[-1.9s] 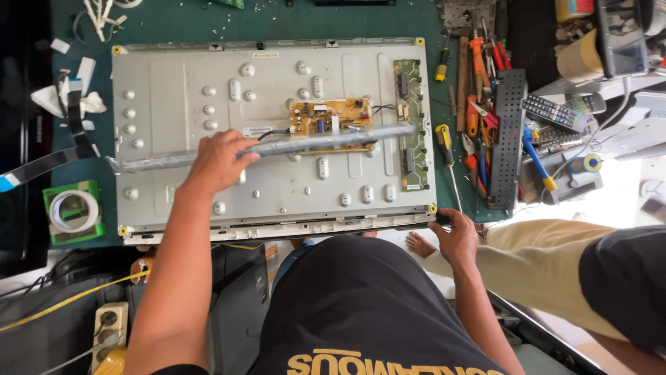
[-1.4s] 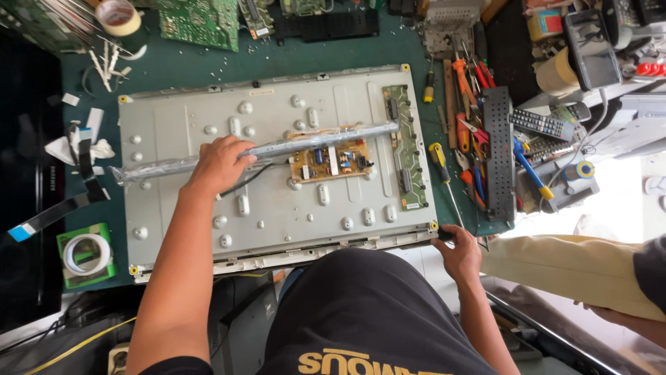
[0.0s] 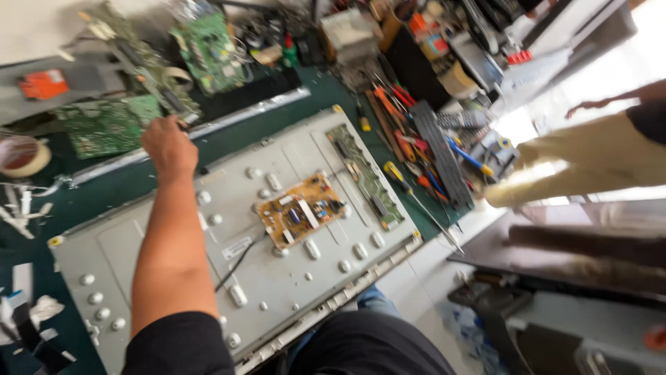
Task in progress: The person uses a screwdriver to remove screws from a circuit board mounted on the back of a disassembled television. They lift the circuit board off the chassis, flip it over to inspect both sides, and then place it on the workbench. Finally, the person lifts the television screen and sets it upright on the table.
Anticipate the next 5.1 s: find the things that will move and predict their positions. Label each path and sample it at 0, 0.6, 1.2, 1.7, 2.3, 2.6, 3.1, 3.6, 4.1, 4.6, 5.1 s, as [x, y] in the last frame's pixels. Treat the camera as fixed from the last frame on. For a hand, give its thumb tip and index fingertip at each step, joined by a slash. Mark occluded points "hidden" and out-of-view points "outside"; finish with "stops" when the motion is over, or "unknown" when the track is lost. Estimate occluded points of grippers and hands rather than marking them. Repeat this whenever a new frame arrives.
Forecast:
long plastic-wrapped silver strip: [189, 135] [230, 143] stops
long screwdriver with yellow and black handle: [414, 196] [414, 196] [407, 191] [478, 171] [467, 214] [464, 220] [471, 216] [477, 219] [485, 208] [454, 141] [421, 130]
left hand: [185, 133]/[177, 118] [253, 296]/[247, 286] [330, 339]/[306, 331] [327, 342]/[307, 330] [324, 349]/[321, 347] [333, 337]/[325, 340] [328, 337]/[315, 328] [325, 346]/[321, 347] [326, 344]/[313, 343] [335, 343]/[316, 338] outside
right hand: [423, 363]/[421, 355] [432, 243]/[430, 240] [418, 207]/[416, 206] [464, 197]/[464, 187] [438, 230]/[441, 235] [446, 221]/[455, 231] [446, 232]/[451, 244] [450, 233]/[451, 238] [458, 226]/[458, 229] [426, 156]/[427, 154] [402, 147]/[403, 143]

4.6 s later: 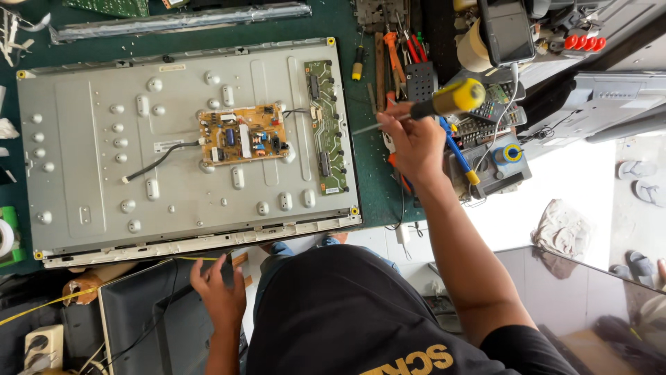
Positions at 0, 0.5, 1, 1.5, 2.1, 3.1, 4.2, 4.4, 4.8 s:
long screwdriver with yellow and black handle: [414, 112] [388, 87] [381, 91] [374, 79] [369, 67] [370, 56] [379, 59] [379, 68] [400, 67]
left hand: [241, 276]/[227, 264] [261, 332]/[248, 331] [253, 324]/[243, 323] [255, 327]/[246, 326] [257, 329]/[250, 329] [239, 303]/[234, 300] [238, 309]/[234, 308] [240, 311]/[237, 311] [247, 300]/[249, 295]
right hand: [384, 123]/[390, 121] [368, 104]/[369, 99] [361, 106]/[363, 101] [356, 99]/[359, 98] [355, 76]/[371, 41] [404, 26]/[375, 26] [362, 87]/[365, 87] [358, 90]/[362, 83] [375, 95]/[377, 93]

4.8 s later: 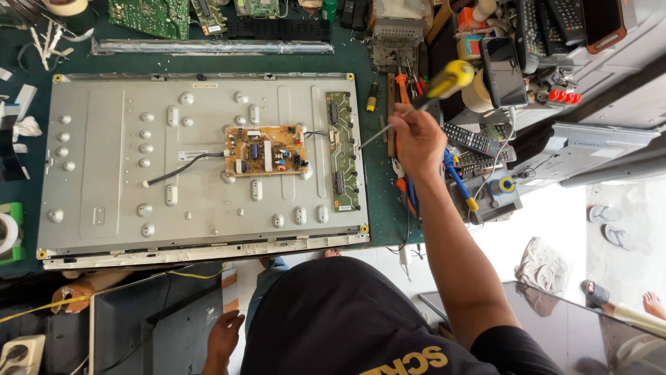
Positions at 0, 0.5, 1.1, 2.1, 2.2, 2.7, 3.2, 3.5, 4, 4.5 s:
long screwdriver with yellow and black handle: [418, 105] [392, 170] [115, 118] outside outside outside outside outside outside outside
left hand: [243, 319]/[245, 314] [250, 233]/[264, 219] [69, 197]/[80, 206] [71, 175]/[61, 154] [71, 175]/[62, 154] [64, 170]/[56, 152] [37, 153]/[39, 149] [20, 155]/[25, 147] [23, 160]/[12, 151] [67, 169]/[65, 173]
right hand: [395, 126]/[397, 125] [352, 190]/[361, 180] [93, 148]/[95, 142] outside outside outside outside outside outside outside

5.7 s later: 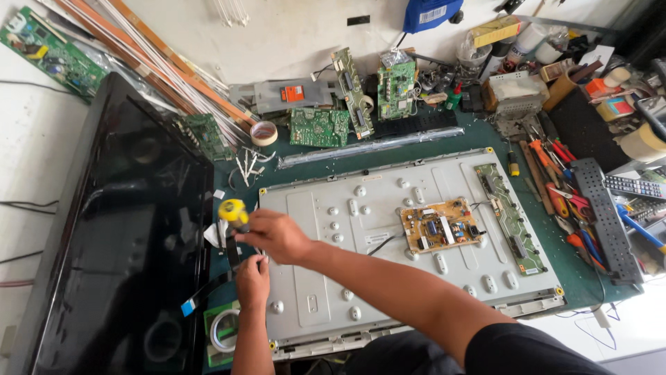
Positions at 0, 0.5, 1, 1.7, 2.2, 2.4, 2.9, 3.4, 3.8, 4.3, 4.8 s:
long screwdriver with yellow and black handle: [243, 231] [458, 277] outside outside [562, 275] [554, 259] [573, 263] outside [468, 180] [419, 175] [408, 174]
left hand: [267, 259]/[262, 256] [258, 274]/[259, 265] [271, 187]/[277, 177] [265, 218]/[267, 210] [372, 324]/[370, 316] [412, 325]/[411, 317] [444, 328]/[441, 322] [403, 265]/[408, 255] [414, 213]/[422, 206] [407, 207]/[409, 204] [405, 205]/[404, 202]
right hand: [239, 243]/[242, 235] [469, 295]/[455, 291] outside outside [565, 298]/[559, 285] [557, 283]/[556, 262] [587, 284]/[602, 269] outside [525, 151]/[482, 163] [444, 141]/[421, 159] [431, 143]/[413, 154]

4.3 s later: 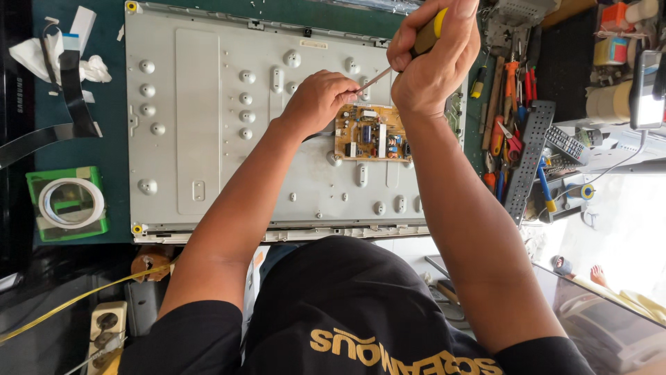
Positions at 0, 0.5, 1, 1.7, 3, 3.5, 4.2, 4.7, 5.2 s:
long screwdriver with yellow and black handle: [401, 63] [386, 55] [391, 51] [369, 54] [501, 84] [507, 84] [510, 82] [516, 88] [534, 84]
left hand: [357, 100]/[361, 97] [356, 97]/[356, 93] [370, 90]/[371, 86] [348, 102]/[346, 91] [409, 108]/[408, 104] [381, 107]/[381, 105] [344, 146]/[343, 142] [318, 205]/[315, 199] [332, 234]/[330, 228]
right hand: [471, 11]/[413, 35] [451, 6]/[406, 21] [472, 9]/[397, 20] [349, 73]/[356, 69] [473, 94]/[481, 89] [477, 93]/[483, 89] [510, 66]/[532, 55] [562, 54]/[533, 48] [608, 42]/[546, 38]

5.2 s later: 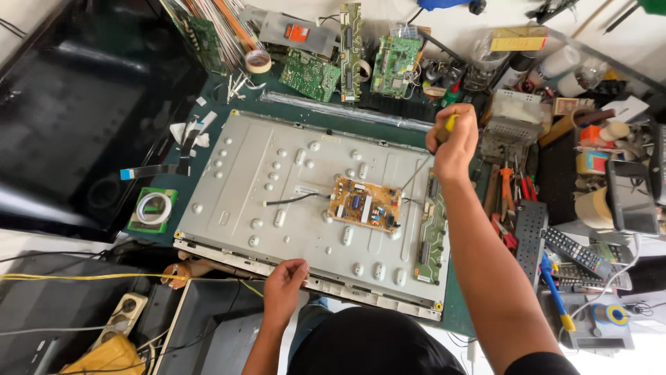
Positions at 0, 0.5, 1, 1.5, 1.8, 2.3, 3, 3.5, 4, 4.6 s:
long screwdriver with yellow and black handle: [434, 149] [438, 142] [435, 144] [432, 146] [431, 146] [440, 149] [587, 325] outside [485, 328] [466, 284]
left hand: [305, 270]/[306, 267] [306, 265]/[306, 262] [300, 261]/[302, 257] [304, 257]/[307, 253] [307, 262]/[307, 257] [315, 261]/[317, 254] [396, 193]/[400, 195] [389, 194]/[385, 202] [445, 149]/[448, 147] [438, 138]/[443, 132]
right hand: [466, 119]/[442, 122] [481, 110]/[444, 119] [420, 156]/[425, 154] [418, 158]/[420, 155] [417, 156]/[421, 154] [424, 161]/[429, 152] [535, 303]/[552, 299] outside [487, 347]/[468, 338] [455, 304]/[457, 294]

